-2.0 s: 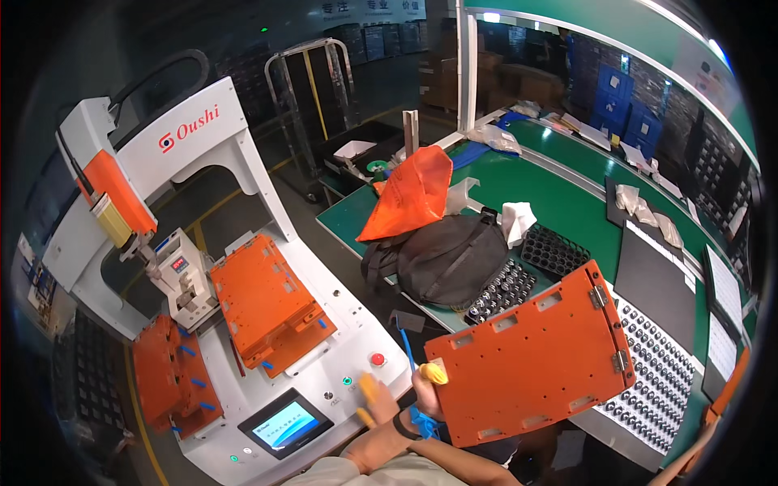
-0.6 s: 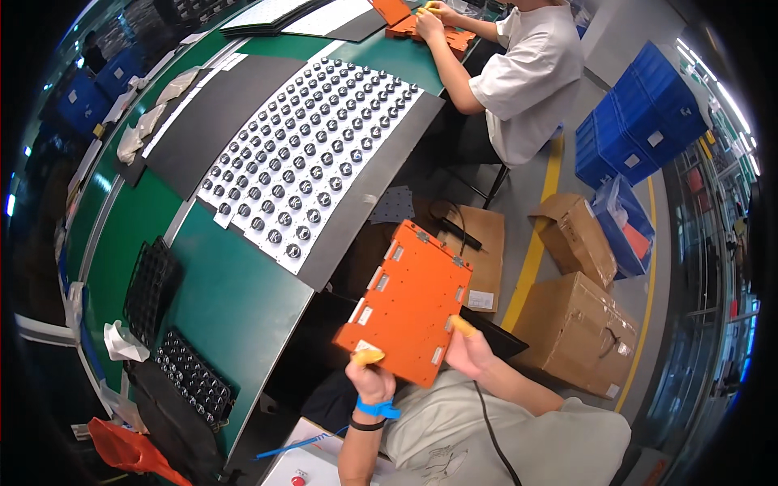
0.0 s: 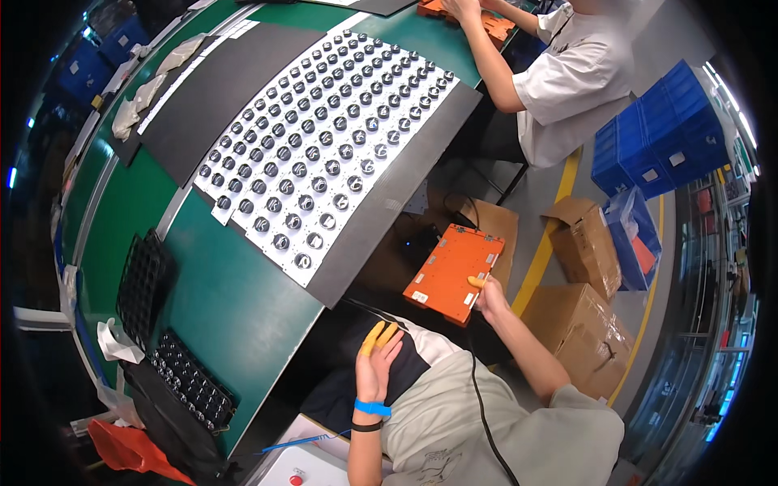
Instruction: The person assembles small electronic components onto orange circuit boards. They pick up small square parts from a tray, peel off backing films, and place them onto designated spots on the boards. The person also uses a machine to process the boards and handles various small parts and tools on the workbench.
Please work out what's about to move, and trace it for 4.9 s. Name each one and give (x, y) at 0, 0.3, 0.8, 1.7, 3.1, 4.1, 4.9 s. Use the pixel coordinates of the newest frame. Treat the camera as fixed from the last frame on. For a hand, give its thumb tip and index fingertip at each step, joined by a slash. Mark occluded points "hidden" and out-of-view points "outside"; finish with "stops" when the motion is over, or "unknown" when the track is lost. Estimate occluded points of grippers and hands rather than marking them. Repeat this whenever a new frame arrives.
orange hinged fixture board: (456, 273) (489, 271) (508, 285) (484, 281) stops
left hand: (367, 337)/(386, 324) (340, 357)/(355, 348) (336, 356)/(346, 350) (344, 366)/(353, 356) outside outside outside
right hand: (470, 279)/(468, 270) (501, 271)/(504, 272) (517, 286)/(520, 283) (498, 285)/(496, 287) (442, 264)/(450, 260) (375, 271)/(380, 260) (445, 302)/(451, 292)

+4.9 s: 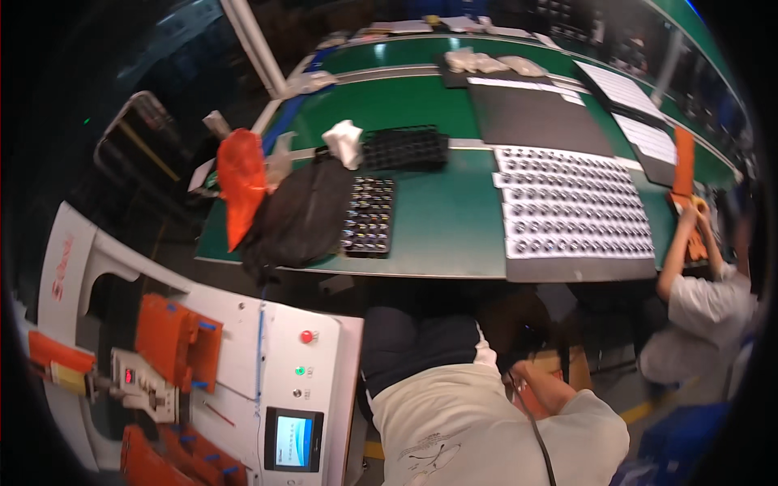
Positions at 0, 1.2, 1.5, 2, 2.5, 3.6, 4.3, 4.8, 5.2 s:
orange hinged fixture board: (148, 462) (433, 251) (453, 243) (460, 216) (452, 212) (447, 208) (438, 153) (438, 162) (444, 168)
left hand: (188, 444)/(188, 430) (360, 322)/(378, 305) (389, 316)/(379, 290) (414, 285)/(403, 270) (417, 285)/(399, 262) stops
right hand: (506, 380)/(514, 380) (441, 297)/(454, 277) (464, 267)/(469, 256) (471, 259)/(498, 232) (453, 282)/(462, 244) (461, 279)/(459, 254) (469, 103)/(471, 109) (481, 149)/(502, 148) (482, 198)/(489, 206)

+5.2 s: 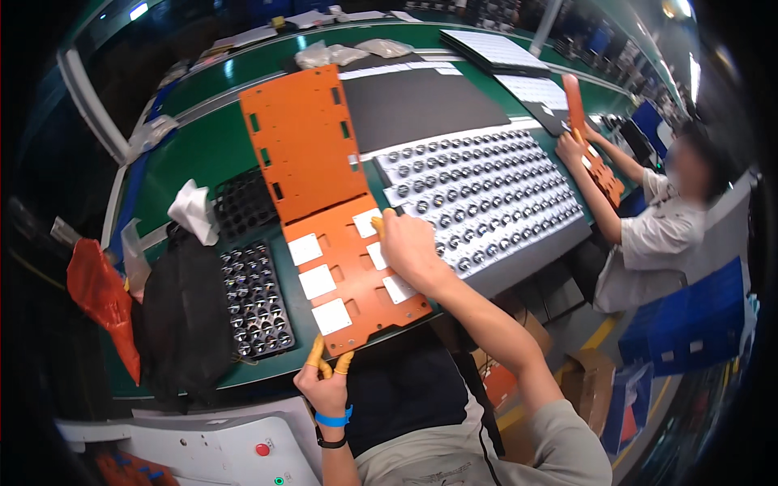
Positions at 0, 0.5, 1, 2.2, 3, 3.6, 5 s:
white square plate with black lens: (367, 222) (369, 223) (324, 222) (333, 283) (333, 283) (333, 283) (551, 244)
white square plate with black lens: (378, 255) (378, 255) hidden (402, 262) (581, 225) (584, 221) (579, 218)
left hand: (350, 352)/(318, 335) (346, 352)/(317, 335) (349, 354)/(319, 335) (340, 352)/(310, 336) (321, 353)/(298, 339) (323, 353)/(299, 338) (333, 352)/(304, 337)
right hand: (380, 222)/(391, 228) (383, 221)/(392, 228) (349, 236)/(348, 224) (414, 269)/(415, 257) (582, 228)/(587, 217) (588, 225)/(593, 214) (551, 248)/(554, 224)

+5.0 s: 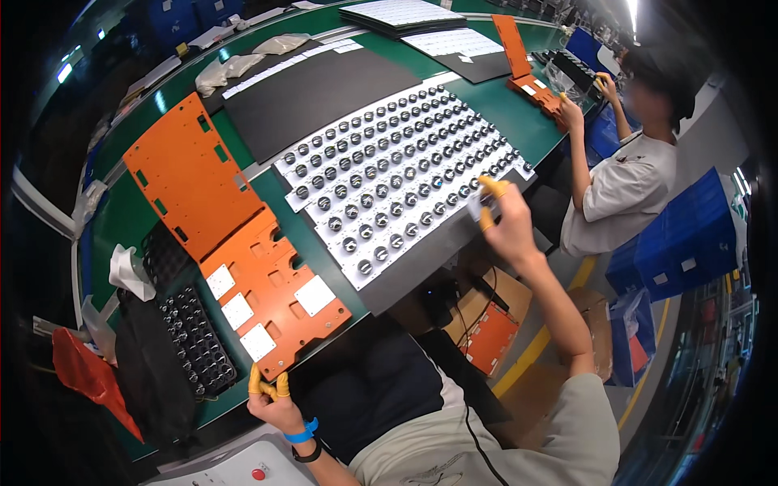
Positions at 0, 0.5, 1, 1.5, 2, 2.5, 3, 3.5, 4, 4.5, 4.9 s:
white square plate with black lens: (481, 205) (514, 189) (523, 177) stops
white square plate with black lens: (315, 295) (315, 295) (315, 295) (315, 295) (315, 295) (315, 295) (317, 294) (290, 290) (295, 313) (296, 308) (315, 302)
white square plate with black lens: (258, 343) (258, 343) (258, 343) (258, 343) (258, 343) (258, 343) (258, 343) (258, 343) (258, 343) (256, 343) (254, 327)
left hand: (284, 370)/(254, 362) (278, 373)/(250, 364) (276, 373)/(250, 364) (275, 374)/(249, 365) (278, 374)/(250, 365) (284, 378)/(259, 370) (252, 347)/(253, 355) (250, 345)/(254, 353) (251, 346)/(254, 349) (249, 345)/(253, 348) (247, 335)/(249, 340)
right hand: (487, 209)/(481, 182) (516, 191)/(519, 178) (520, 177)/(526, 167) (517, 176)/(534, 155) (515, 173)/(531, 154) (445, 223)/(452, 206) (327, 290)/(345, 286) (321, 296)/(321, 288) (321, 304)/(309, 288) (305, 313)/(303, 291) (327, 306)/(326, 285)

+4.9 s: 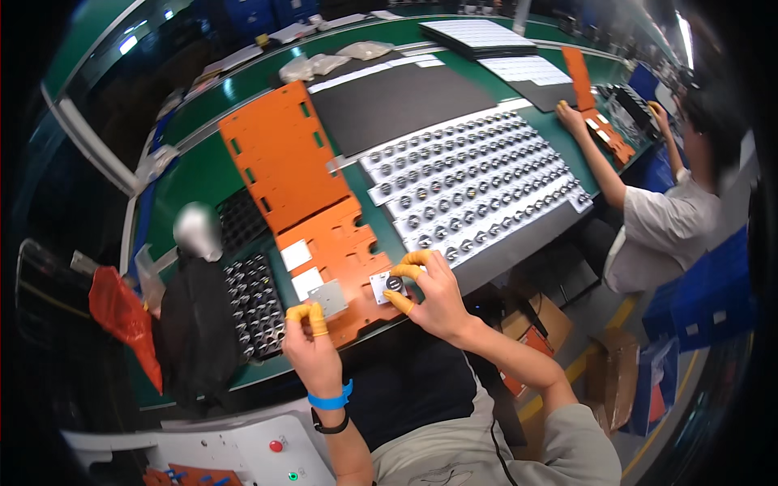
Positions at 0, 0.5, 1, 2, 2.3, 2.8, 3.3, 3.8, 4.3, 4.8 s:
white square plate with black lens: (389, 286) (573, 216) (571, 209) (574, 203) stops
white square plate with black lens: (327, 299) (335, 284) (336, 287) (426, 291) (471, 283) (566, 213) stops
left hand: (315, 307)/(315, 313) (322, 300)/(321, 297) (322, 302)/(320, 299) (418, 300)/(443, 297) (447, 305)/(452, 301) (295, 287)/(296, 289) (294, 285)/(297, 290) (297, 289)/(300, 293) (295, 284)/(292, 279) (291, 282)/(272, 273)
right hand: (396, 293)/(400, 273) (569, 222)/(575, 210) (569, 212)/(573, 202) (439, 315)/(451, 280) (476, 288)/(490, 269) (565, 217)/(572, 207) (566, 216)/(573, 207) (576, 215)/(586, 204) (575, 221)/(580, 213) (570, 253)/(572, 243)

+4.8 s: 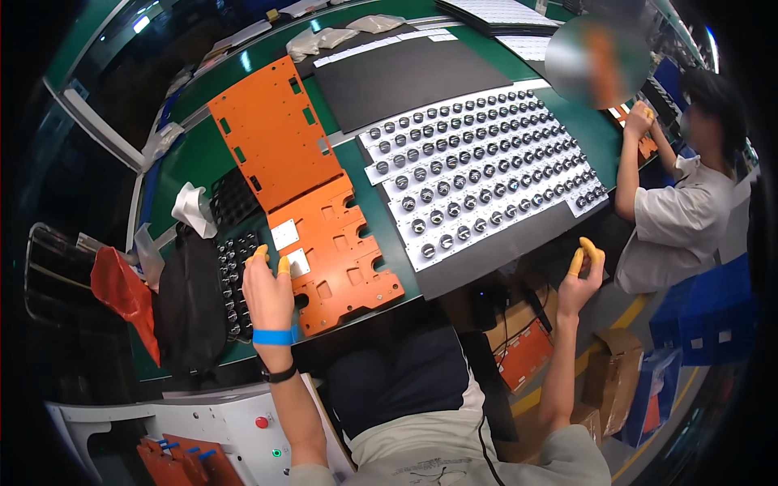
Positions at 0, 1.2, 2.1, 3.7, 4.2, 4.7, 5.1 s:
white square plate with black lens: (297, 262) (470, 290) (576, 213) (569, 207) stops
white square plate with black lens: (284, 234) (438, 347) (428, 354) (530, 266) (532, 274) (531, 269) (537, 259)
left hand: (281, 260)/(263, 251) (455, 293)/(468, 294) (451, 312)/(464, 321) (304, 349)/(329, 293) outside outside outside
right hand: (580, 250)/(583, 240) (476, 294)/(489, 275) (571, 217)/(579, 205) (523, 275)/(535, 255) (527, 281)/(537, 264) (527, 277)/(536, 259) (533, 265)/(542, 251)

